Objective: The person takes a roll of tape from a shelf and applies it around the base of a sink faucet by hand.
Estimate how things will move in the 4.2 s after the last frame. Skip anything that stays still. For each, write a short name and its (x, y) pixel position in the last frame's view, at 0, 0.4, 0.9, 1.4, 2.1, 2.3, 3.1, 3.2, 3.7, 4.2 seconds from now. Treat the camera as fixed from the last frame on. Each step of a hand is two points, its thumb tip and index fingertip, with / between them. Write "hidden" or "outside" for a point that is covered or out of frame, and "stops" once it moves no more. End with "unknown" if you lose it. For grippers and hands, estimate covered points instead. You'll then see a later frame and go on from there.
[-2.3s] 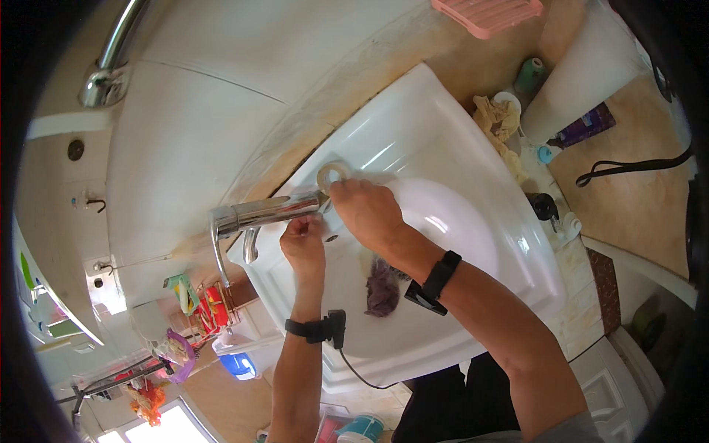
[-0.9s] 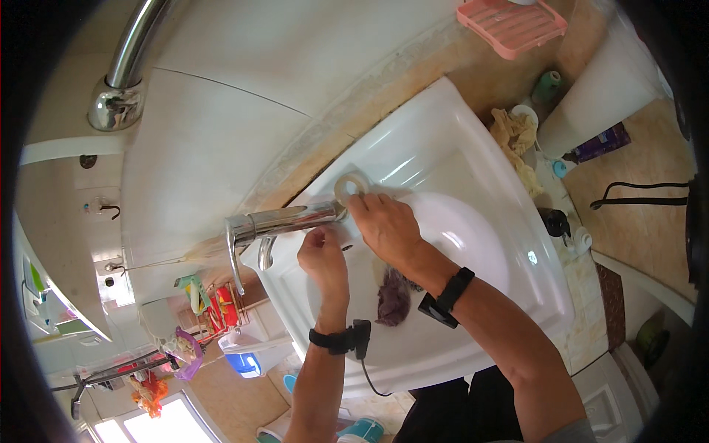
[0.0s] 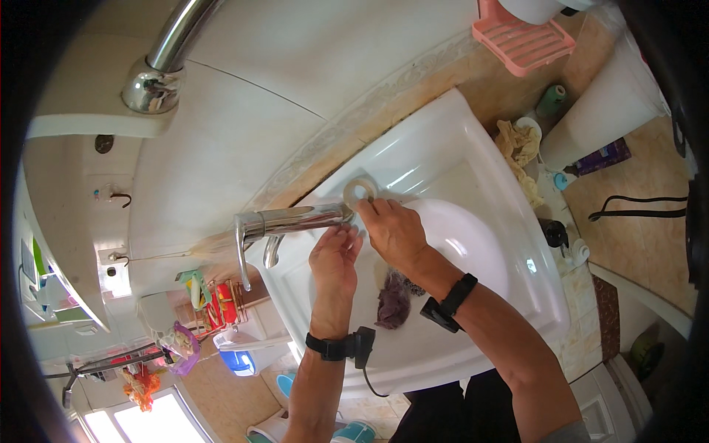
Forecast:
roll of translucent white tape: (360, 192) (364, 195) (380, 210) (386, 216) (386, 226) (385, 233) (378, 236) (378, 237) (374, 236) (348, 249)
left hand: (340, 230)/(340, 221) (345, 234)/(341, 227) (365, 243)/(357, 230) (360, 243)/(360, 237) (360, 251)/(359, 246) (366, 251)/(371, 248) (368, 245)/(373, 241) (368, 244)/(372, 241) (364, 244)/(369, 241) (331, 244)/(338, 236)
right hand: (368, 219)/(367, 206) (371, 220)/(371, 210) (390, 232)/(386, 223) (390, 236)/(394, 230) (389, 251)/(390, 240) (387, 259)/(388, 246) (382, 260)/(383, 251) (383, 260)/(384, 252) (376, 259)/(378, 253) (377, 240)/(377, 230)

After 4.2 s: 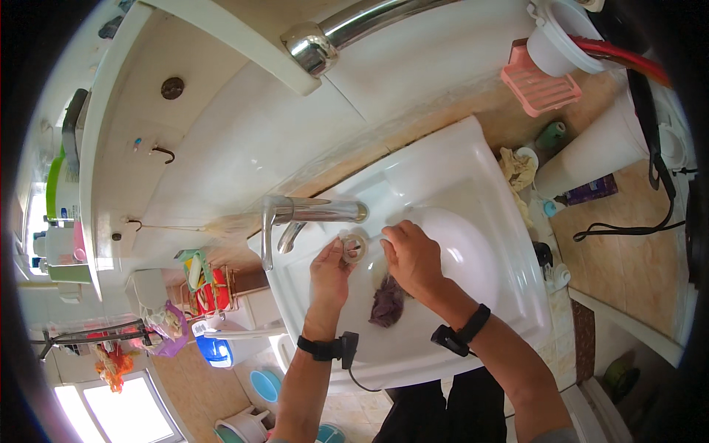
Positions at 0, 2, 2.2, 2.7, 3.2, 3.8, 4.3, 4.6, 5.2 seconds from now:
roll of translucent white tape: (352, 247) (352, 311) (358, 297) (353, 306) (338, 295) (343, 271) (343, 259) (342, 254) (336, 257)
left hand: (337, 240)/(344, 234) (352, 305)/(360, 290) (355, 290)/(362, 279) (354, 300)/(372, 277) (346, 262)/(359, 254) (338, 241)/(339, 225) (346, 232)/(353, 217) (340, 232)/(344, 222) (334, 231)/(342, 234)
right hand: (385, 240)/(386, 231) (387, 239)/(384, 252) (395, 229)/(392, 240) (387, 229)/(385, 236) (363, 225)/(363, 232) (378, 205)/(372, 207) (366, 203)/(356, 198) (368, 200)/(349, 199) (371, 203)/(348, 199)

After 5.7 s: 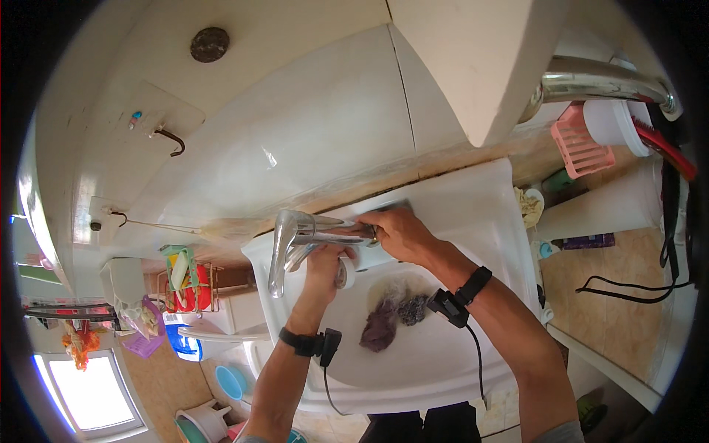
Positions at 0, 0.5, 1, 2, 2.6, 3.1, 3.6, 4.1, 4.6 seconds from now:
left hand: (342, 242)/(352, 230) (347, 241)/(358, 241) (348, 242)/(356, 243) (348, 230)/(343, 229) (344, 239)/(341, 228) (351, 245)/(353, 234) (359, 240)/(354, 241) (366, 236)/(366, 231) (367, 229)/(368, 228)
right hand: (379, 229)/(358, 219) (376, 229)/(354, 220) (381, 227)/(372, 221) (391, 224)/(391, 214) (386, 241)/(388, 236) (383, 247)/(385, 241) (390, 238)/(390, 237) (377, 240)/(373, 212) (373, 228)/(378, 208)

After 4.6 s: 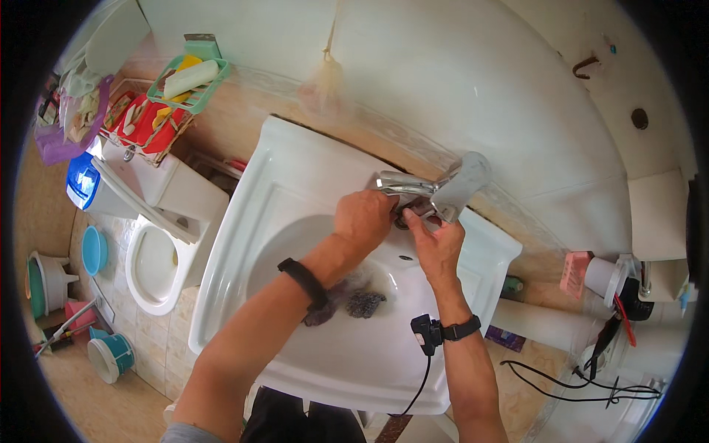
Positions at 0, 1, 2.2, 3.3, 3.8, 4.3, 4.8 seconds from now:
right hand: (407, 213)/(420, 200) (411, 222)/(412, 214) (412, 223)/(413, 222) (401, 224)/(406, 225) (389, 237)/(400, 225) (414, 226)/(421, 219) (401, 218)/(406, 209)

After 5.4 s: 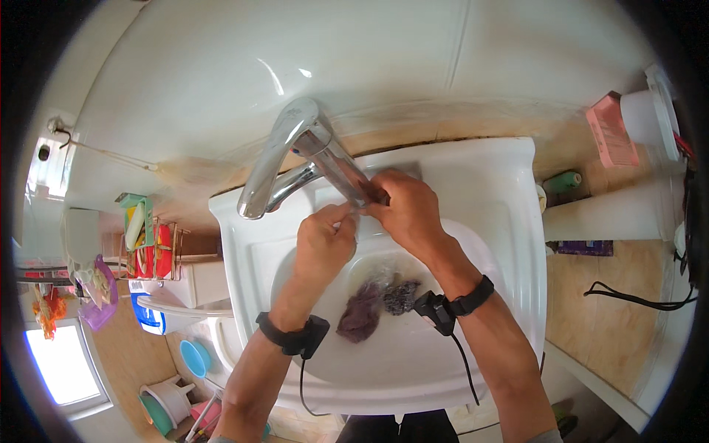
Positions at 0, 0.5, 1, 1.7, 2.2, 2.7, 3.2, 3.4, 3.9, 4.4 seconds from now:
roll of translucent white tape: hidden hidden hidden (391, 240) (406, 238) (403, 240) (402, 244) (392, 255) hidden hidden
left hand: (350, 215)/(355, 210) (360, 224)/(360, 207) (382, 233)/(368, 211) (402, 232)/(389, 218) (407, 231)/(408, 225) (376, 244)/(380, 228) (372, 201)/(358, 188) (367, 190)/(356, 184) (365, 183)/(356, 182) (363, 184)/(352, 180)
right hand: (364, 206)/(375, 194) (368, 202)/(376, 188) (370, 203)/(376, 189) (379, 203)/(376, 189) (378, 207)/(378, 192) (376, 207)/(373, 194) (378, 205)/(374, 192) (382, 215)/(378, 201) (368, 231)/(378, 216) (364, 235)/(368, 210)

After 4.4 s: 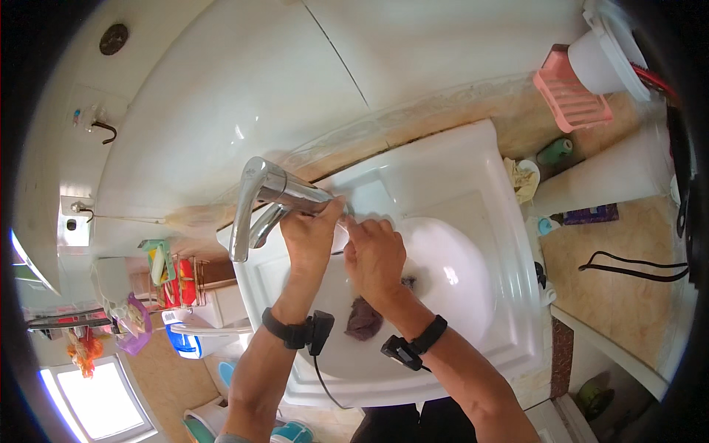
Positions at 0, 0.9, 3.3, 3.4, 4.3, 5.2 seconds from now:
right hand: (351, 243)/(351, 219) (356, 236)/(352, 220) (360, 219)/(353, 219) (359, 218)/(353, 219) (353, 214)/(354, 221) (356, 212)/(355, 218)

